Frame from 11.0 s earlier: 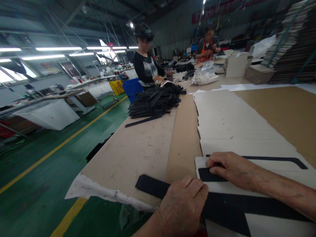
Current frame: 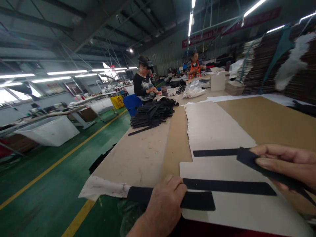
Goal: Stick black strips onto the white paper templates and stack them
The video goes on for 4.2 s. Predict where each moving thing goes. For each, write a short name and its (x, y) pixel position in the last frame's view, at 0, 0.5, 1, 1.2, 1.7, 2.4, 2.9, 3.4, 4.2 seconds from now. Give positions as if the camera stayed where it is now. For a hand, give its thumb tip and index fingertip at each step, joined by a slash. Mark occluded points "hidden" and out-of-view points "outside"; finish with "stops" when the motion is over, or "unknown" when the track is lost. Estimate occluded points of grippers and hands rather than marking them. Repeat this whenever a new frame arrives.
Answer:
bunch of black strips: (170, 197) (173, 188) (175, 189) (176, 188) (171, 186) (170, 181) (169, 182) (168, 182) (174, 177)
black strip: hidden (224, 172) (215, 170) stops
left hand: (173, 198)/(185, 193) (181, 188)/(188, 179) (184, 188)/(187, 181) (184, 189)/(187, 181) (181, 191)/(188, 173) (176, 181)/(186, 172) unknown

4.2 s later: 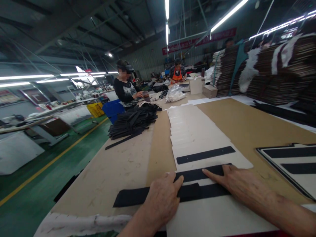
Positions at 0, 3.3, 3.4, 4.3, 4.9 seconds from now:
bunch of black strips: (158, 195) (159, 188) (160, 191) (165, 226) (182, 222)
left hand: (174, 196)/(183, 178) (166, 188)/(170, 173) (169, 188)/(173, 172) outside outside/(207, 221)

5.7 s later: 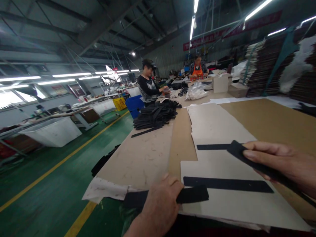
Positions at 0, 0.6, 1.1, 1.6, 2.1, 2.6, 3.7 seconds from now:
bunch of black strips: (167, 197) (177, 186) (178, 188) (178, 188) (177, 186) (170, 183) (171, 181)
black strip: (272, 172) (221, 168) (215, 168) (216, 168) (217, 168) (219, 164) (214, 166)
left hand: (175, 199)/(183, 195) (188, 190)/(191, 178) (188, 187)/(191, 180) (188, 189)/(190, 180) (186, 192)/(189, 177) (179, 190)/(188, 174) (178, 185)/(186, 173)
right hand: (243, 151)/(247, 161) (191, 162)/(193, 165) (189, 164)/(186, 167) (190, 164)/(185, 167) (189, 164)/(186, 167) (244, 162)/(245, 163) (249, 163)/(251, 163)

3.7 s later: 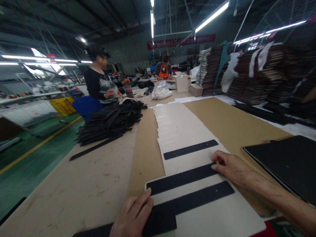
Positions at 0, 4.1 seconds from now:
bunch of black strips: (131, 225) outside
black strip: (184, 178) outside
left hand: (142, 226)/(152, 201) outside

